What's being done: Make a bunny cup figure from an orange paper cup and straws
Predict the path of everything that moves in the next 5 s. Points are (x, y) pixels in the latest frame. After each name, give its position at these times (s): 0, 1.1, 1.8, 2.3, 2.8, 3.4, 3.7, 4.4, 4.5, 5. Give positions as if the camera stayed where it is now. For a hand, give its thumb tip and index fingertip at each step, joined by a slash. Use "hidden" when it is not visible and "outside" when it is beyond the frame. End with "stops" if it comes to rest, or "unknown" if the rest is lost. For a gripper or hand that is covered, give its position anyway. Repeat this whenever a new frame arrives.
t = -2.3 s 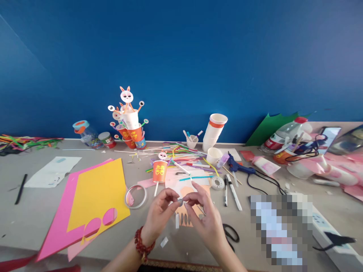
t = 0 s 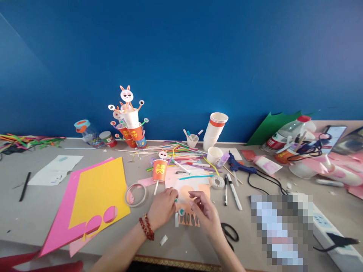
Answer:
small piece of double-sided tape: hidden (192, 184) (179, 196) (182, 201) stops
left hand: (170, 203)/(178, 201) (180, 197)/(178, 197) (178, 197)/(179, 194) (178, 202)/(181, 199) (179, 202)/(181, 199) (180, 204)/(179, 203) (179, 199)/(178, 203) stops
right hand: (193, 201)/(189, 195) (186, 203)/(192, 187) (189, 203)/(192, 187) (187, 203)/(187, 207) (185, 201)/(185, 206) (187, 202)/(183, 204) (188, 204)/(180, 202) (186, 202)/(185, 206) (186, 202)/(186, 206) (188, 200)/(191, 205)

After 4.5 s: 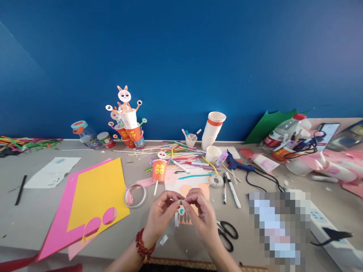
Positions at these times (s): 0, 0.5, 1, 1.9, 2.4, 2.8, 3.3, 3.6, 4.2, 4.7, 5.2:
round white and teal paper paw: (181, 201) (182, 199) (182, 199) (181, 198) (179, 200) (179, 199) (179, 200) (179, 200) (174, 203) (179, 205) (180, 206)
small piece of double-sided tape: (182, 199) (182, 199) (182, 199) (181, 198) hidden hidden hidden hidden (194, 191) hidden hidden
right hand: (186, 201)/(186, 205) (188, 199)/(190, 204) (186, 199)/(189, 204) (187, 201)/(187, 194) (185, 204)/(180, 203) (184, 203)/(179, 203) (184, 203)/(179, 204) (184, 203)/(180, 205) (200, 191)/(199, 196) (185, 202)/(182, 202) (183, 204)/(185, 208)

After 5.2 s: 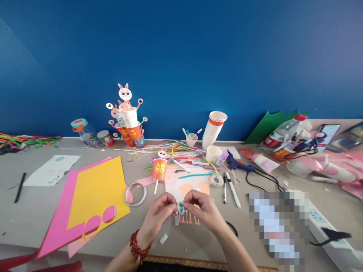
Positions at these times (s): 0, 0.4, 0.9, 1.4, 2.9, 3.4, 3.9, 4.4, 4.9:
orange paper cup bunny figure: (159, 168) (159, 168) (159, 168) (161, 169) (173, 197) (176, 198) (175, 200) (180, 212) (181, 216)
round white and teal paper paw: (180, 205) (178, 202) (178, 201) (186, 196) (177, 194) (178, 191) (176, 189) (173, 177) (172, 179)
left hand: (177, 204)/(177, 207) (175, 200)/(174, 204) (176, 200)/(174, 204) (157, 169)/(150, 162) (182, 197)/(167, 171) (163, 184)/(170, 174) (163, 178)/(171, 173) (169, 189)/(170, 183) (173, 186)/(175, 180)
right hand: (183, 203)/(185, 207) (182, 200)/(184, 204) (183, 199)/(185, 204) (189, 194)/(192, 200) (184, 192)/(184, 197) (185, 190)/(185, 194) (184, 191)/(183, 195) (181, 173)/(182, 178) (178, 172)/(180, 176)

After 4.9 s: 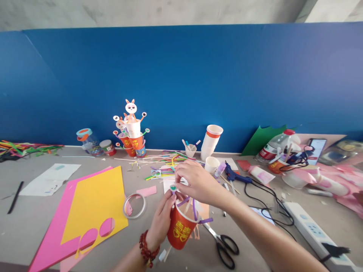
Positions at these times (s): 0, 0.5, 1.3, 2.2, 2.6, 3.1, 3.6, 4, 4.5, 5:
orange paper cup bunny figure: (181, 227) (181, 229) (181, 227) (180, 226) (182, 225) (181, 225) (182, 225) (178, 221) (177, 208) (169, 205)
round white and teal paper paw: (173, 188) (173, 189) (172, 188) (171, 190) (173, 192) (173, 192) (174, 193) (169, 188) (161, 182) (153, 181)
left hand: (174, 196)/(175, 191) (175, 196)/(178, 193) (174, 194)/(179, 191) (171, 194)/(173, 191) (175, 197)/(178, 192) (175, 196)/(177, 191) (176, 196)/(182, 192) (171, 192)/(178, 198) (164, 187)/(171, 185) (170, 199)/(168, 188)
right hand: (178, 182)/(180, 185) (178, 182)/(178, 185) (177, 182)/(178, 184) (175, 184)/(176, 187) (177, 191)/(176, 191) (177, 193)/(177, 191) (176, 195)/(175, 191) (189, 169)/(186, 160) (181, 219)/(188, 192) (185, 210)/(182, 204)

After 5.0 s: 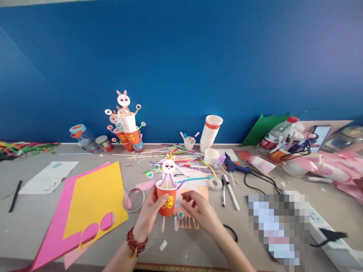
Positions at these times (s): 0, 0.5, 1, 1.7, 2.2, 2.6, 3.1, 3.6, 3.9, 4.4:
orange paper cup bunny figure: (167, 199) (165, 202) (160, 199) (158, 194) stops
round white and teal paper paw: (181, 215) (182, 212) (183, 208) (179, 207) (179, 205) (180, 203) (179, 201) hidden hidden hidden
left hand: (168, 193)/(166, 182) (166, 197)/(154, 180) (157, 199)/(150, 185) (177, 204)/(174, 201) (175, 205)/(175, 211) (176, 206)/(176, 209) (175, 204)/(177, 208) (174, 206)/(179, 207) (174, 207)/(179, 209) (174, 208)/(178, 211)
right hand: (184, 202)/(181, 197) (189, 216)/(183, 213) (186, 207)/(187, 207) (186, 208)/(181, 207) (183, 205)/(181, 201) (180, 204)/(185, 210) (182, 205)/(180, 205) (182, 204)/(178, 207) stops

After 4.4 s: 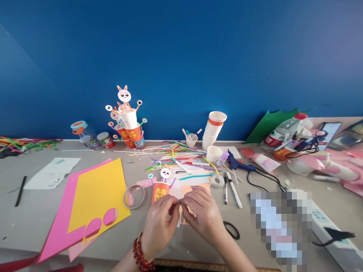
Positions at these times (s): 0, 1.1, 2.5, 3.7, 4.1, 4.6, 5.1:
round white and teal paper paw: hidden (178, 203) hidden (184, 211) (179, 206) (178, 212) (181, 201)
left hand: (177, 205)/(180, 208) (175, 202)/(175, 205) (180, 219)/(182, 223) (179, 216)/(183, 221) (175, 205)/(175, 209) (175, 210)/(176, 213) (176, 202)/(175, 206)
right hand: (185, 202)/(180, 206) (193, 200)/(188, 195) (192, 214)/(183, 207) (188, 211)/(183, 208) (190, 201)/(188, 199) (185, 209)/(184, 212) (185, 202)/(187, 203)

